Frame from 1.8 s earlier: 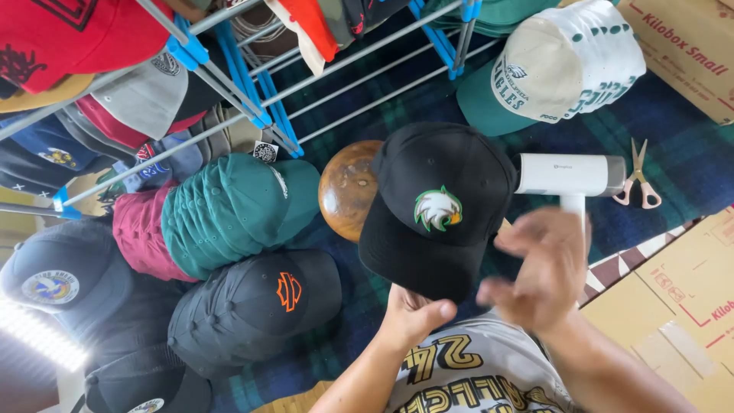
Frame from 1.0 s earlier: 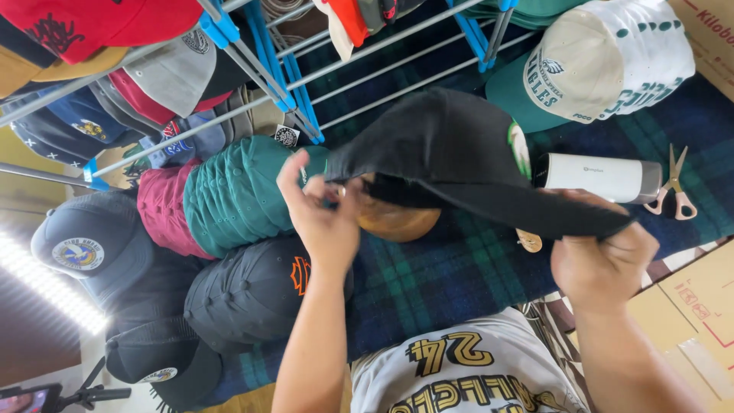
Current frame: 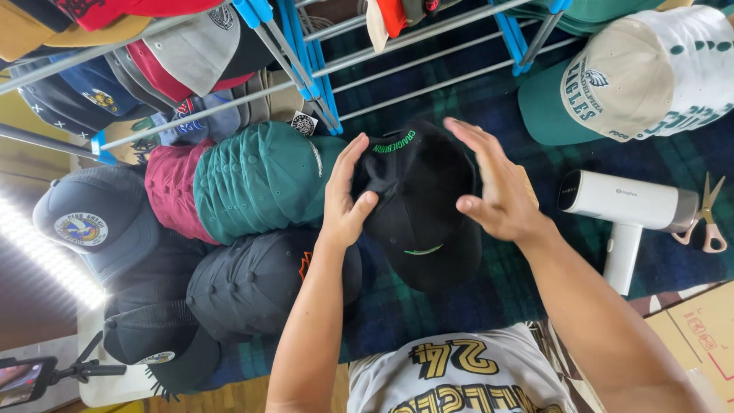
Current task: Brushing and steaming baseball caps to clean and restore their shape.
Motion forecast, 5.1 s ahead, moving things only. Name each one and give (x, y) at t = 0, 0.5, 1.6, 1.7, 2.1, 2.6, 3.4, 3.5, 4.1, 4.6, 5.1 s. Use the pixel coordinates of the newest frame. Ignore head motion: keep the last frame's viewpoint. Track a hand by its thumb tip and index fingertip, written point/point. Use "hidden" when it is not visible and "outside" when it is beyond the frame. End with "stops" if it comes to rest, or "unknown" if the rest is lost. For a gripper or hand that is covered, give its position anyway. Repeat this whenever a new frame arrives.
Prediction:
wooden bristle brush: (526, 189) (526, 189) (526, 189) (526, 189) (526, 189) (526, 189) (526, 189) (531, 185) (471, 190) (493, 170) (490, 189)
left hand: (378, 198)/(365, 139) (347, 196)/(364, 137) (393, 168)/(397, 131) (388, 155)/(396, 127) (415, 240)/(360, 167) (407, 247)/(351, 171) (378, 178)/(372, 133) (409, 228)/(361, 160) (435, 255)/(348, 202) stops
right hand: (459, 209)/(456, 132) (479, 176)/(439, 125) (423, 166)/(404, 130) (416, 149)/(404, 122) (449, 197)/(442, 135) (426, 225)/(459, 146) (481, 200)/(483, 159) (499, 208)/(517, 177) (477, 219)/(465, 210) (506, 191)/(504, 167) (492, 216)/(490, 210)

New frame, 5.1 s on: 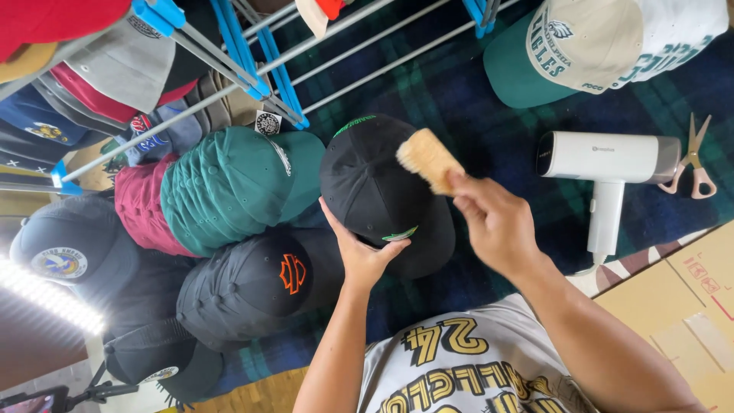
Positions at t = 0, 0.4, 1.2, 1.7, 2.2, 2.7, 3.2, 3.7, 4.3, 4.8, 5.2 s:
wooden bristle brush: (443, 172) (446, 186) (395, 251) (408, 248) (397, 162) (409, 104) (411, 133) (403, 135) (469, 131) (460, 182) (406, 214)
left hand: (407, 242)/(315, 201) (408, 242)/(313, 199) (396, 244)/(317, 204) (399, 264)/(333, 216) (397, 267)/(333, 217) (391, 265)/(330, 212) (391, 264)/(329, 214) (401, 265)/(329, 212) (408, 265)/(336, 213) (409, 266)/(340, 216) (414, 265)/(345, 214)
right hand: (456, 197)/(453, 191) (456, 207)/(454, 196) (424, 267)/(400, 244) (419, 251)/(401, 246) (409, 171)/(391, 147) (415, 98)/(403, 91) (421, 135)/(401, 117) (409, 137)/(398, 123) (480, 141)/(478, 131) (472, 193)/(463, 186) (415, 231)/(413, 210)

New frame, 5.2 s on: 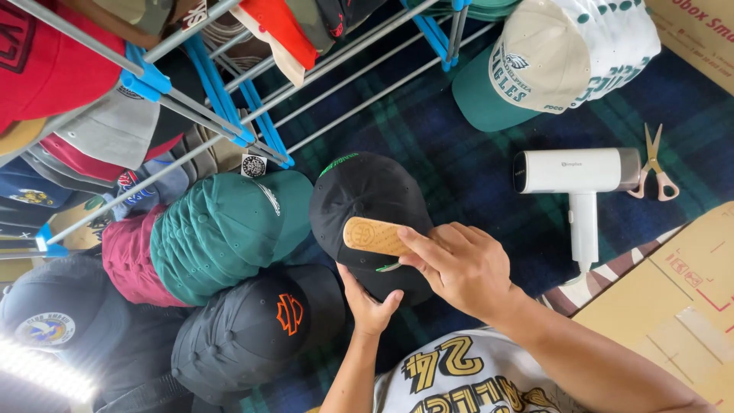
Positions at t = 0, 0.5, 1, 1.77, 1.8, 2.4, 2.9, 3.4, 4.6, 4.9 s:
black cap with eagle logo and green lettering: (369, 216) (376, 223) (374, 223) (373, 220) (374, 221) (373, 221) (373, 219) (374, 220) (385, 213) (386, 208)
wooden bristle brush: (396, 240) (458, 200) (459, 223) (480, 224) (481, 222) (451, 267) (439, 310) (397, 334) (430, 296) (348, 279)
left hand: (409, 289)/(336, 244) (408, 287)/(338, 244) (407, 289)/(337, 246) (405, 288)/(335, 247) (405, 288)/(335, 247) (375, 281)/(337, 250) (371, 281)/(333, 251) (357, 278)/(333, 248) (356, 282)/(355, 264) (332, 290)/(361, 267)
right hand: (405, 256)/(402, 236) (467, 215)/(473, 195) (466, 237)/(473, 225) (488, 240)/(492, 229) (493, 237)/(496, 223) (462, 280)/(461, 274) (450, 318)/(439, 303) (407, 338)/(402, 329) (463, 304)/(437, 296) (371, 295)/(347, 290)

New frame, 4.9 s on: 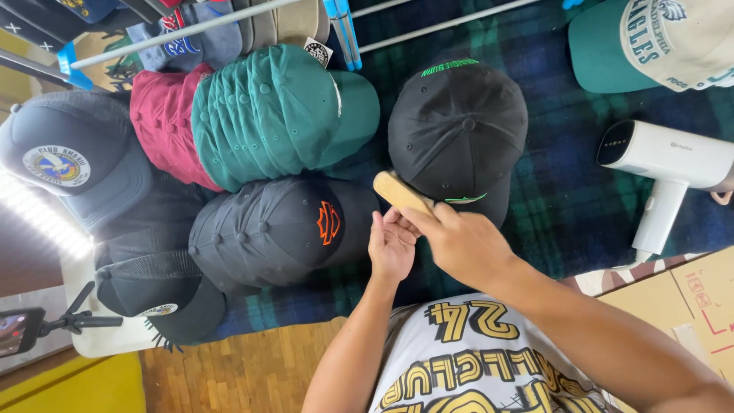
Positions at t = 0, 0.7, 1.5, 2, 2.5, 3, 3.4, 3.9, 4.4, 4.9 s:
black cap with eagle logo and green lettering: (456, 143) (460, 145) (455, 147) (458, 150) (462, 144) (463, 146) (461, 144) (464, 146) (467, 152) (468, 163)
wooden bristle brush: (413, 202) (453, 222) (482, 231) (440, 274) (434, 213) (448, 202) (438, 199) (428, 194) (491, 51) (401, 114)
left hand: (372, 215)/(409, 199) (363, 222)/(404, 195) (354, 223)/(398, 191) (355, 224)/(401, 192) (429, 231)/(411, 196) stops
right hand: (433, 225)/(409, 213) (491, 251)/(449, 232) (512, 254)/(482, 247) (469, 285)/(440, 283) (469, 235)/(437, 225) (478, 226)/(439, 216) (477, 218)/(431, 207) (475, 216)/(425, 203) (533, 48)/(505, 48) (459, 101)/(408, 124)

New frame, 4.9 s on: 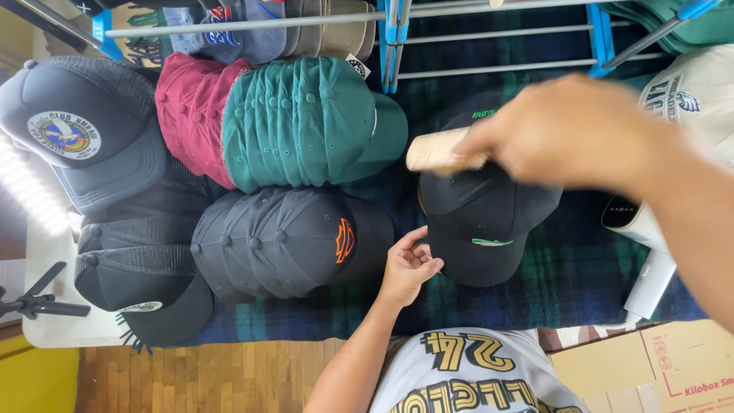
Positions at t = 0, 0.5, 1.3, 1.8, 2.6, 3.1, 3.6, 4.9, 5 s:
black cap with eagle logo and green lettering: (487, 202) (491, 181) (490, 201) (482, 200) (467, 200) (465, 195) (467, 195) (472, 200) (475, 200)
wooden bristle brush: (456, 149) (420, 222) (426, 150) (572, 96) (553, 187) (550, 180) (547, 204) (589, 165) (584, 156)
left hand: (439, 263)/(429, 229) (441, 263)/(433, 240) (442, 264)/(430, 232) (436, 263)/(426, 232) (439, 260)/(429, 232) (453, 256)/(443, 232) (456, 256)/(447, 230) (457, 256)/(454, 236) (458, 255)/(456, 238)
right hand: (523, 149)/(458, 159) (467, 222)/(472, 230) (427, 135)/(425, 145) (608, 104)/(581, 94) (565, 191)/(553, 178) (562, 193)/(554, 177) (556, 223)/(549, 206) (594, 186)/(584, 178) (593, 182)/(588, 165)

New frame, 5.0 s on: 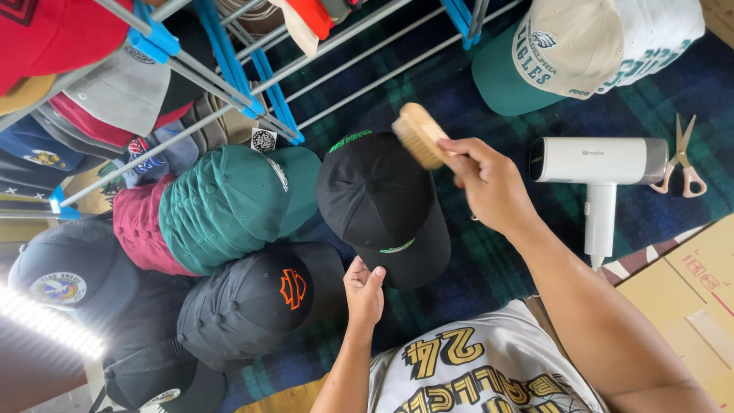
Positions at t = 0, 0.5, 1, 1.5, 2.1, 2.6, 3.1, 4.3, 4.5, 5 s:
black cap with eagle logo and green lettering: (382, 208) (380, 202) (382, 201) (386, 194) (390, 195) (394, 191) (395, 196) (381, 200) stops
wooden bristle brush: (434, 140) (454, 196) (454, 265) (364, 261) (349, 264) (340, 256) (411, 305) (491, 233) stops
white handheld steamer: (600, 169) (600, 169) (600, 169) (600, 169) (600, 169) (600, 169) (600, 169) (598, 164) (595, 161) (574, 175)
left hand: (384, 262)/(379, 247) (385, 260)/(380, 248) (379, 266)/(380, 251) (380, 260)/(379, 249) (384, 262)/(382, 256) (336, 269)/(377, 254) (318, 277)/(362, 243) (381, 267)/(387, 253) stops
right hand: (453, 158)/(440, 147) (470, 218)/(465, 197) (473, 288)/(453, 272) (390, 286)/(362, 279) (376, 280)/(350, 279) (368, 280)/(335, 269) (438, 318)/(412, 314) (601, 191)/(620, 196) (578, 197)/(597, 198) (543, 217)/(545, 211)

